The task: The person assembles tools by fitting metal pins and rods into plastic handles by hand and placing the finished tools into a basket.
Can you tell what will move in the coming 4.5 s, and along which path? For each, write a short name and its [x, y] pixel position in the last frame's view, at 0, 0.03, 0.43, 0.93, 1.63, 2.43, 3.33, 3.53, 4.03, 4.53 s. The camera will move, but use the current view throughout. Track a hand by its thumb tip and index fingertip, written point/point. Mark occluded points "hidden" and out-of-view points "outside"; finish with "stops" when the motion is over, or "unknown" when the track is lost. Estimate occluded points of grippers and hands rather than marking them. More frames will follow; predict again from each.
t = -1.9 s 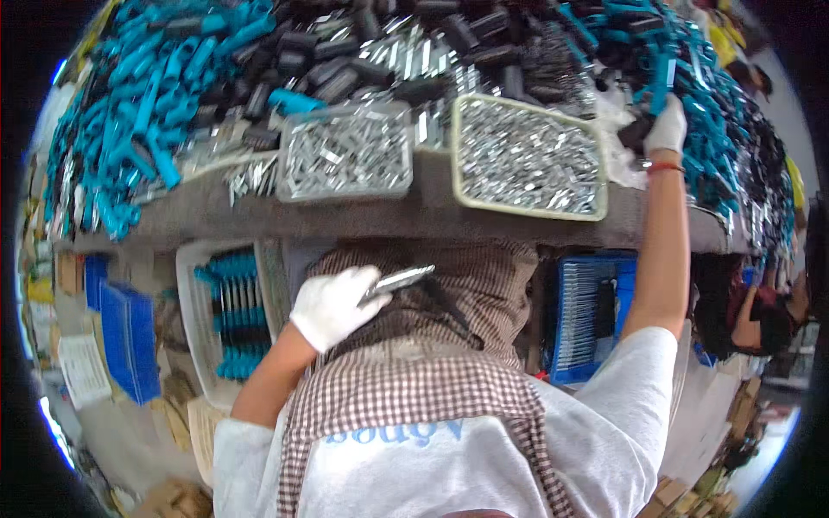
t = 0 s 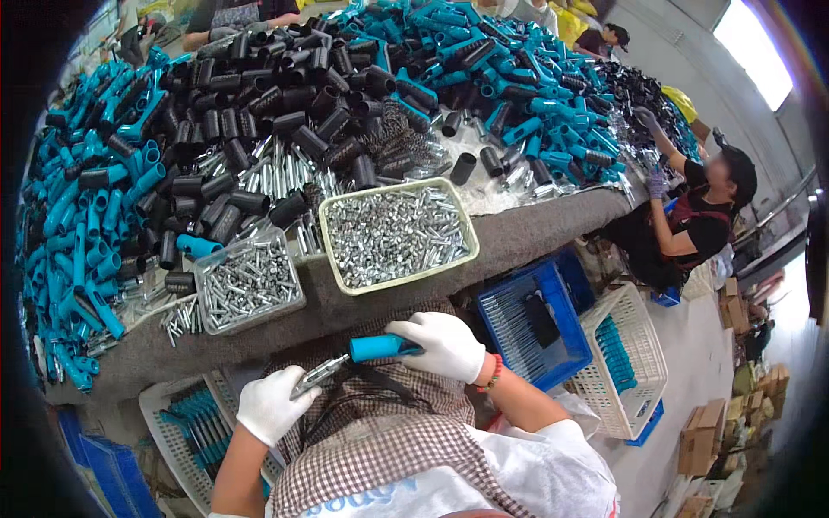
teal plastic handle: [386, 347] [386, 347] [362, 376] [359, 379] [307, 368] [313, 376] [355, 357] [333, 305] [337, 289] [337, 281]
shiny metal rod assembly: [317, 376] [318, 375] [321, 393] hidden hidden hidden hidden hidden [324, 364] [325, 354]
left hand: [319, 391]/[297, 384] [319, 391]/[297, 385] [338, 402]/[319, 387] [354, 410]/[331, 373] [308, 397]/[287, 375] [323, 399]/[303, 369] [345, 389]/[329, 357] [321, 342]/[336, 340] [316, 325]/[348, 329] [307, 312]/[353, 322]
right hand: [397, 359]/[388, 329] [402, 357]/[390, 330] [385, 378]/[365, 352] [381, 387]/[364, 362] [263, 262]/[271, 244] [332, 372]/[329, 364] [389, 326]/[372, 302] [409, 241]/[405, 225] [380, 255]/[375, 246] [368, 293]/[346, 274]

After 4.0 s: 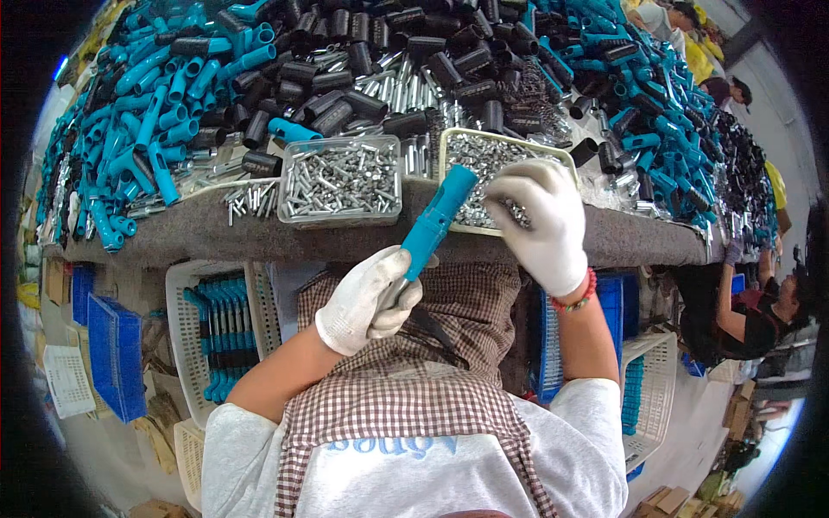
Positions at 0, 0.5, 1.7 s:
teal plastic handle: [437, 221] [441, 212] [410, 214]
shiny metal rod assembly: [392, 293] [398, 283] [333, 155]
left hand: [403, 249]/[429, 265] [396, 233]/[439, 260] [351, 167]/[371, 154]
right hand: [495, 203]/[495, 191] [468, 236]/[455, 209] [505, 182]/[512, 175]

